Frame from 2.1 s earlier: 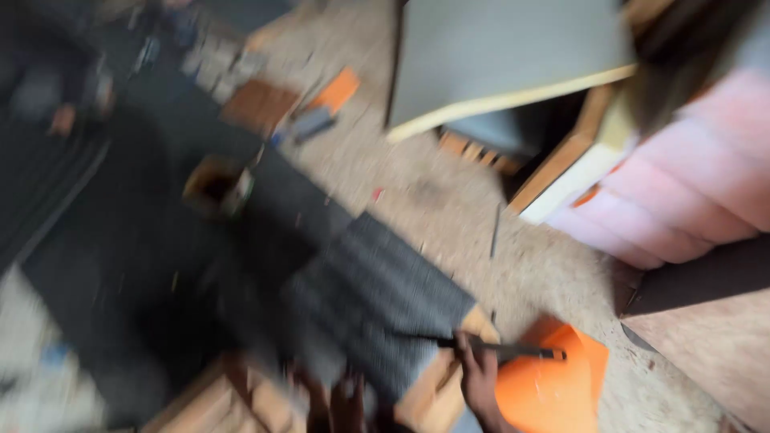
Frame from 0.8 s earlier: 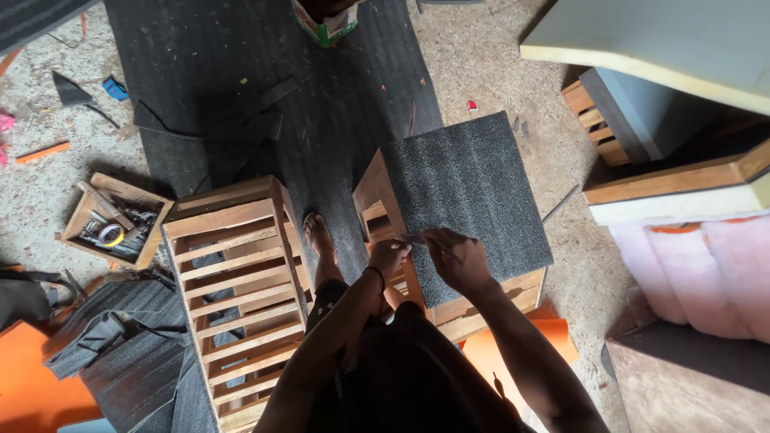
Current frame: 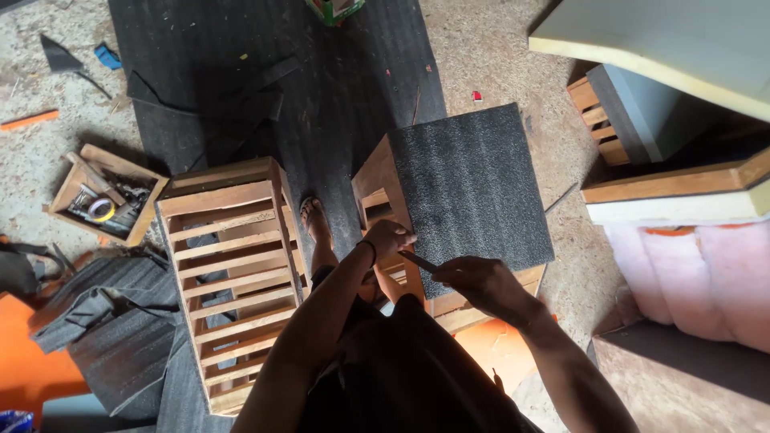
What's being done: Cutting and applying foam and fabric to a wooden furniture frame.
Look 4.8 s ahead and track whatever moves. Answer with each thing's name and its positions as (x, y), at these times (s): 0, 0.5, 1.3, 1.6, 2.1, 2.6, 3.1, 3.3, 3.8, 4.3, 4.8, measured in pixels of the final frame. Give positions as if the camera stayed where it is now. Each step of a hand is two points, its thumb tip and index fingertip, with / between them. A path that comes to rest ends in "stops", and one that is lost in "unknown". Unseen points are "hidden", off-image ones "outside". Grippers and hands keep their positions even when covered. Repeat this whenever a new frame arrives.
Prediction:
long metal blade: (445, 274) (455, 279) (451, 264) (475, 257) (479, 241) (438, 251) (528, 296) (560, 329) (547, 368) (485, 345) (529, 292)
left hand: (415, 238)/(413, 240) (413, 236)/(411, 239) (412, 238)/(412, 239) (413, 238)/(409, 239) (413, 240)/(412, 243) (395, 227)/(393, 233) (332, 178)/(330, 173) (391, 167)/(386, 163) (507, 245)/(528, 226) (515, 283)/(544, 268) (521, 270)/(534, 261)
right hand: (454, 287)/(437, 275) (446, 275)/(429, 265) (432, 255)/(421, 253) (455, 259)/(449, 250) (464, 233)/(457, 227) (427, 244)/(422, 239) (535, 288)/(522, 283) (570, 322)/(556, 317) (557, 362)/(546, 354) (464, 358)/(460, 351) (511, 311)/(522, 305)

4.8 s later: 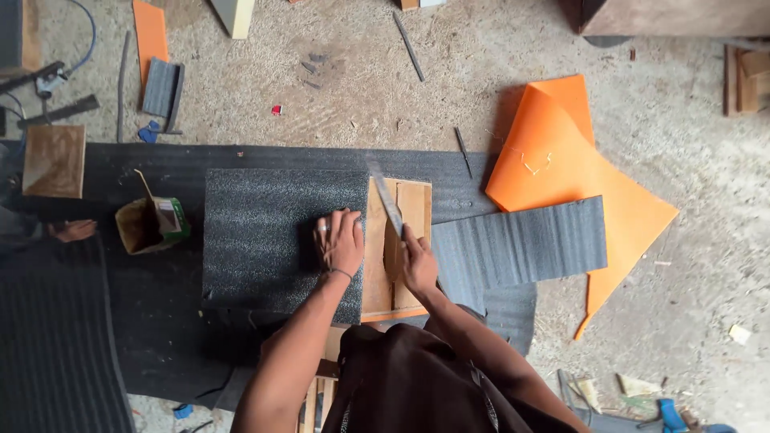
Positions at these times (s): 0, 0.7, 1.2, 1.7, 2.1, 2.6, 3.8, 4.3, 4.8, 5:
long metal blade: (395, 216) (409, 227) (442, 228) (414, 216) (386, 204) (388, 201) (391, 194) (397, 194) (411, 199) (413, 198)
left hand: (359, 229)/(358, 209) (369, 204)/(364, 173) (362, 213)/(356, 184) (358, 224)/(345, 194) (362, 227)/(349, 197) (362, 204)/(355, 176) (361, 202)/(352, 174) (359, 201)/(342, 174) (358, 212)/(337, 192) (356, 212)/(342, 193)
right hand: (405, 245)/(408, 227) (413, 252)/(426, 236) (434, 244)/(432, 253) (439, 233)/(443, 232) (392, 233)/(400, 211) (397, 230)/(405, 211) (410, 224)/(412, 205) (419, 220)/(416, 199) (436, 220)/(427, 198) (440, 218)/(432, 197)

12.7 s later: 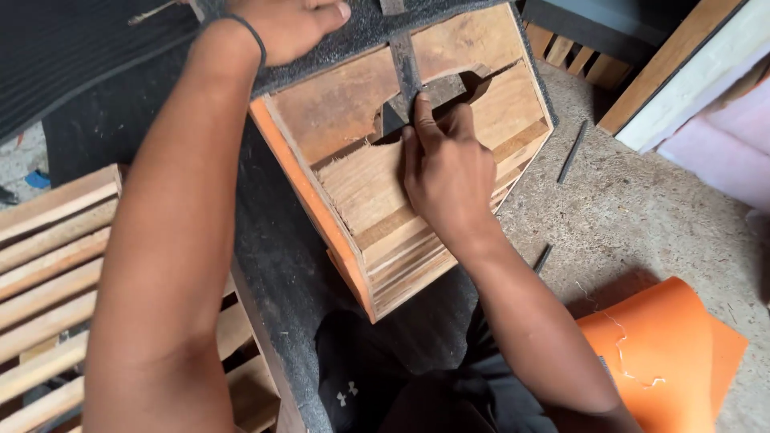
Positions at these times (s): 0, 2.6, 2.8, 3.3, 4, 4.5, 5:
long metal blade: (409, 84) (346, 125) (331, 119) (315, 128) (294, 163) (295, 172) (425, 249)
thin dark foam strip: hidden (372, 61) (372, 61) (372, 61) (372, 61) (365, 55) (369, 199)
left hand: (343, 12)/(333, 6) (307, 3)/(308, 23) (284, 39)/(289, 56) unknown
right hand: (411, 136)/(424, 104) (361, 202)/(372, 159) (345, 189)/(352, 148) (335, 210)/(343, 166) (331, 264)/(332, 211) (326, 259)/(329, 208) (498, 319)/(498, 299)

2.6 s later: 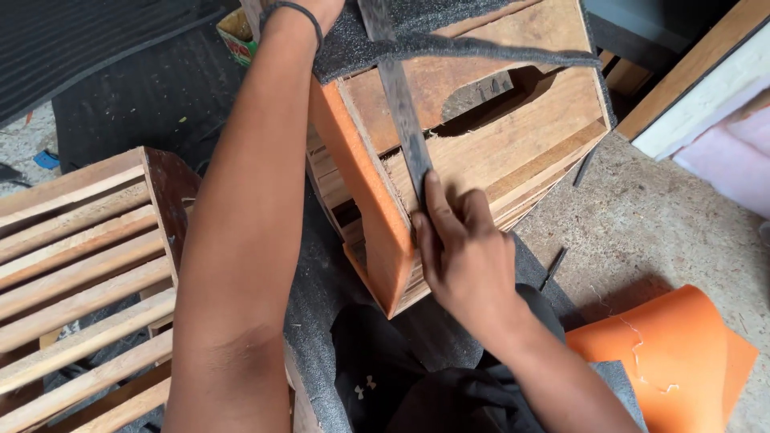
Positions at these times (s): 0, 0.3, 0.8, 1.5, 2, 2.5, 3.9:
long metal blade: (407, 120) (394, 113) (378, 121) (353, 156) (352, 166) (475, 252) hidden
thin dark foam strip: (487, 49) (487, 49) (487, 49) (487, 49) (475, 45) (530, 202) hidden
left hand: outside/(358, 12) (335, 27)/(336, 45) unknown
right hand: (415, 200)/(430, 157) (402, 187)/(412, 145) (392, 208)/(403, 163) (382, 264)/(388, 208) (376, 258)/(385, 205) (551, 329)/(552, 308) outside

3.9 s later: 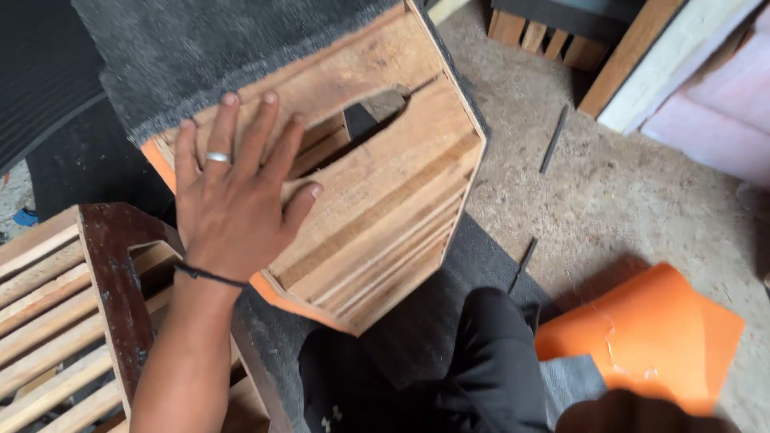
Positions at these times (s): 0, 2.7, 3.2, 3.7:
long metal blade: hidden hidden (437, 144) (408, 166)
foam-covered slatted wooden frame: (319, 138) (287, 150) (288, 167) (281, 157)
left hand: (316, 185)/(299, 123) (270, 97)/(242, 77) (240, 81)/(213, 78) (219, 70)/(186, 72)

